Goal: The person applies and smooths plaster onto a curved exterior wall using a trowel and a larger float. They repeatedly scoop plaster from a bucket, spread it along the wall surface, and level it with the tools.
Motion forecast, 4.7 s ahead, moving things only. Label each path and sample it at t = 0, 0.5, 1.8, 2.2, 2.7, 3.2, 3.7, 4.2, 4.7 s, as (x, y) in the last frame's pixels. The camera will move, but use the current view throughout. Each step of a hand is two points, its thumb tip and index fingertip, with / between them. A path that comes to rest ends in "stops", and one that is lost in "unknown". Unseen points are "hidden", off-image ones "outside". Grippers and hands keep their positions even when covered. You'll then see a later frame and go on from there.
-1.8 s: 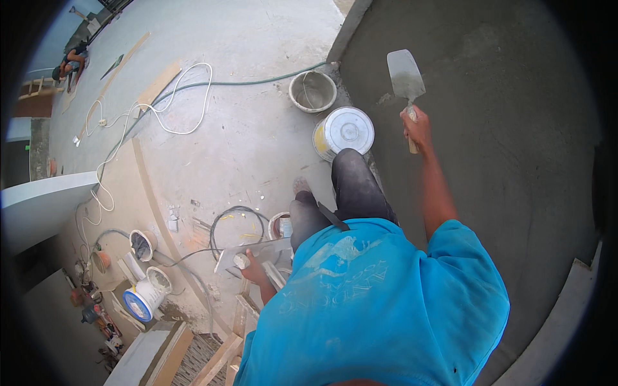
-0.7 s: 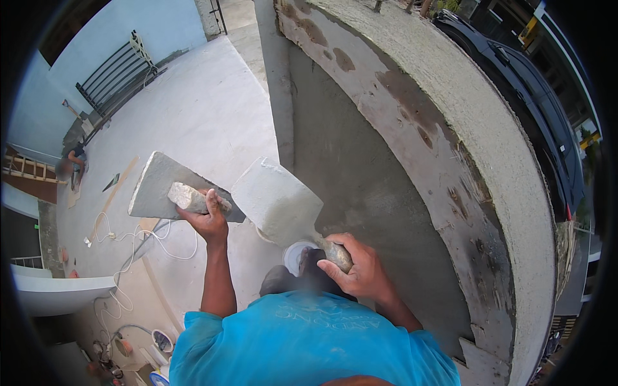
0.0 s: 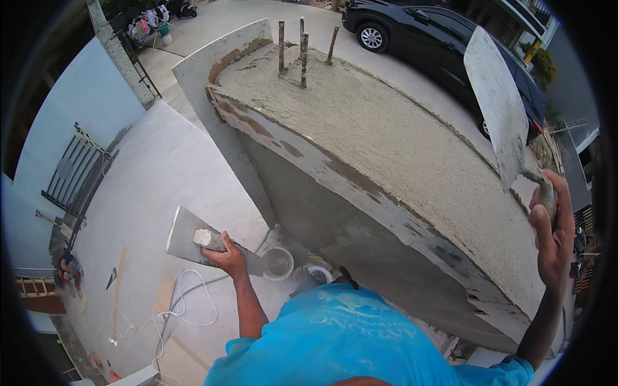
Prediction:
steel trowel with wooden handle: (509, 145) (354, 55) (394, 73) (353, 62) (318, 58) (319, 60) (314, 74) (339, 77) (371, 51)
long plastering float: (210, 243) (206, 278) (211, 297) (211, 285) (215, 299) stops
left hand: (223, 233)/(205, 238) (210, 266)/(196, 274) (207, 283)/(200, 293) (209, 273)/(200, 281) (213, 287)/(205, 295) stops
right hand: (533, 208)/(536, 181) (379, 61)/(378, 50) (422, 80)/(417, 65) (382, 95)/(382, 74) (346, 84)/(346, 67) (344, 72)/(346, 55) (343, 72)/(349, 68) (373, 80)/(372, 75) (396, 88)/(399, 71)

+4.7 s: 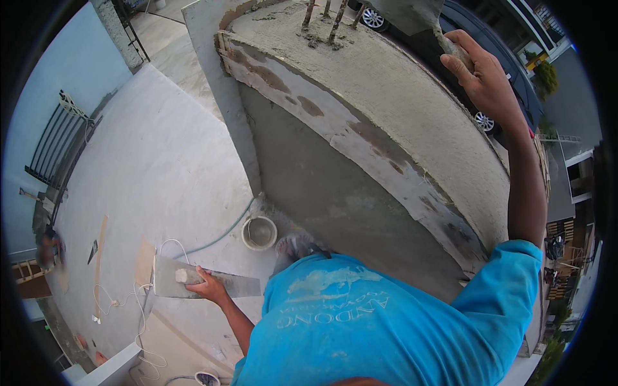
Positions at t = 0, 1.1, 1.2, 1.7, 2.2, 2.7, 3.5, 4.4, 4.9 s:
steel trowel with wooden handle: (423, 15) (346, 19) (351, 20) (350, 21) (445, 20) (393, 10) (349, 27) (346, 29) (354, 32)
long plastering float: (201, 281) (200, 293) (202, 292) (202, 289) (202, 288) (204, 272) (206, 287) stops
left hand: (197, 266)/(192, 276) (194, 277)/(188, 290) (195, 276)/(188, 289) (197, 273)/(190, 286) (196, 273)/(191, 283) (205, 260)/(194, 269) (206, 274)/(198, 283) stops
right hand: (446, 58)/(447, 43) (387, 23)/(383, 9) (393, 24)/(387, 11) (393, 25)/(387, 11) (432, 21)/(429, 8) (411, 44)/(417, 30) (372, 39)/(383, 32) (369, 35)/(379, 28) (380, 44)/(388, 34)

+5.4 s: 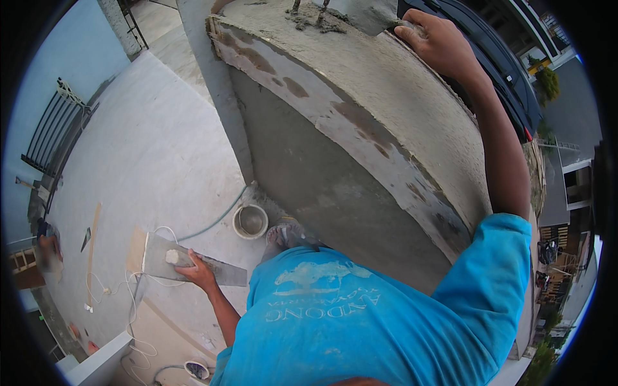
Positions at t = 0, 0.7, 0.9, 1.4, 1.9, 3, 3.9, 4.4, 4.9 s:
steel trowel with wooden handle: (377, 16) (423, 35) (420, 31) (338, 17) (330, 21) (331, 21) (410, 91) (359, 95) (305, 76)
long plastering float: (189, 262) (188, 255) (188, 254) (191, 259) (190, 265) (189, 264) (185, 238) (187, 237) (190, 237)
left hand: (190, 250)/(180, 258) (191, 243)/(177, 248) (192, 242)/(179, 249) (192, 248)/(180, 255) (190, 252)/(180, 260) (189, 250)/(177, 257) (192, 233)/(174, 229) (194, 230)/(177, 228) (197, 231)/(178, 230)
right hand: (396, 32)/(403, 28) (441, 72)/(448, 59) (445, 65)/(449, 56) (364, 41)/(368, 26) (361, 40)/(362, 24) (367, 35)/(369, 25) (442, 92)/(448, 101) (390, 98)/(400, 108) (326, 78)/(345, 86)

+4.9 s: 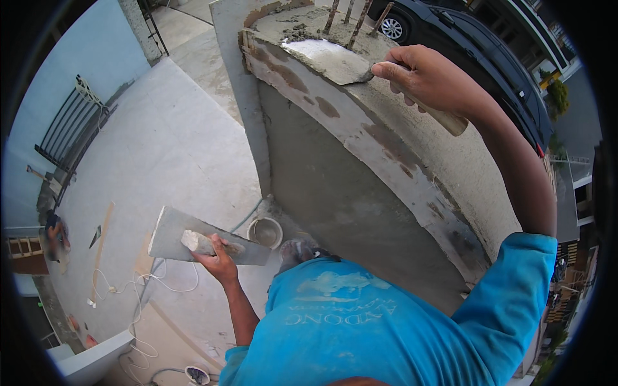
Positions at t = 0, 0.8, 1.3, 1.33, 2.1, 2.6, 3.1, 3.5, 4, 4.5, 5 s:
steel trowel with wooden handle: (350, 68) (370, 13) (379, 55) (375, 54) (347, 30) (358, 57) (411, 39) (501, 52) (537, 133) (550, 181) (555, 119)
long plastering float: (206, 241) (192, 238) (197, 244) (197, 244) (204, 254) (202, 255) (201, 252) (182, 228) (201, 97) (235, 38) (100, 108)
left hand: (214, 235)/(193, 233) (202, 233)/(185, 229) (205, 237)/(184, 235) (206, 238)/(185, 236) (210, 247)/(189, 246) (208, 248)/(189, 248) (206, 246)/(188, 245) (170, 235)/(165, 227) (202, 38)/(179, 22) outside unknown
right hand: (374, 70)/(390, 82) (411, 14)/(403, 32) (421, 55)/(408, 71) (417, 52)/(405, 69) (382, 13)/(376, 39) (377, 48)/(391, 64) (444, 43)/(445, 57) (518, 84)/(512, 85) (546, 174)/(548, 156) (550, 219)/(554, 206) (550, 174)/(548, 155)

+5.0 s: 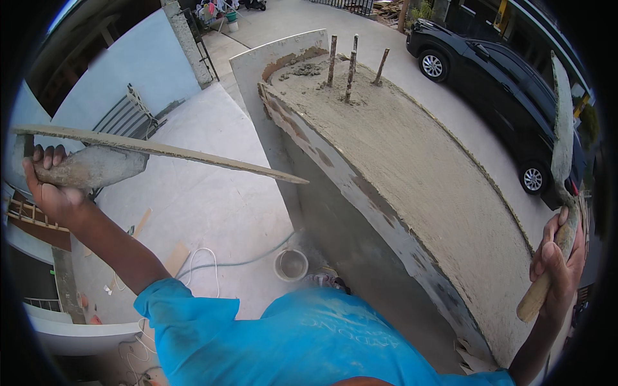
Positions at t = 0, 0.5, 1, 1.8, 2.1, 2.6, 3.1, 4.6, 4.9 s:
steel trowel with wooden handle: (562, 169) (331, 47) (338, 56) (506, 142) (493, 147) (486, 151) (485, 151) (492, 119) (488, 132)
long plastering float: (135, 150) (205, 152) (201, 128) (207, 162) (200, 173) (194, 185) (188, 189) (180, 210) (177, 165)
left hand: (34, 162)/(41, 159) (135, 234)/(140, 224) (206, 209)/(165, 193) (199, 155)/(190, 140) (192, 167)/(183, 152) (186, 182)/(177, 166) (181, 187)/(173, 173) (173, 254)/(167, 242) (149, 190)/(161, 184)
right hand: (544, 244)/(552, 216) (252, 94)/(280, 41) outside (513, 186)/(510, 164) (505, 187)/(498, 169) (501, 188)/(495, 169) (501, 188)/(498, 170) (502, 155)/(505, 156) (501, 168)/(505, 163)

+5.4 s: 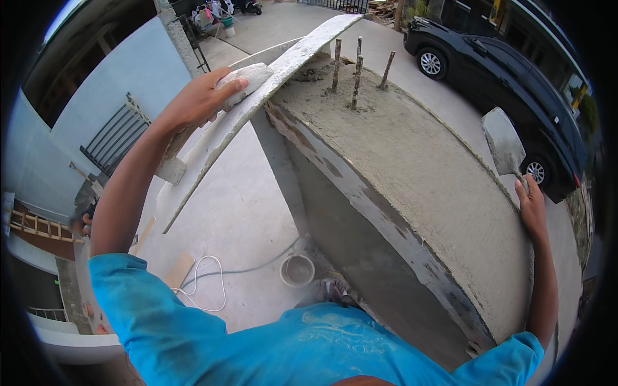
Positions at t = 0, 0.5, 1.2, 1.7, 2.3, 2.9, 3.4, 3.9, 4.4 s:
steel trowel with wooden handle: (509, 156) (505, 163) (503, 163) (502, 162) (499, 160) (500, 158) (512, 139) (510, 89) (348, 114)
long plastering float: (241, 104) (269, 97) (272, 86) (265, 90) (231, 122) (181, 195) (185, 195) (213, 270) (236, 279)
left hand: (248, 79)/(238, 84) (296, 73)/(285, 61) (300, 66)/(293, 52) (293, 69)/(285, 56) (247, 109)/(234, 95) (151, 242)/(137, 217) (194, 217)/(194, 211) (209, 273)/(209, 273) (225, 283)/(229, 280)
right hand: (518, 184)/(524, 177) (514, 189)/(518, 185) (513, 189)/(519, 185) (513, 189)/(517, 184) (511, 186)/(513, 181) (511, 184)/(515, 177) (519, 167)/(517, 165) (527, 133)/(525, 119) (374, 130)/(395, 139)

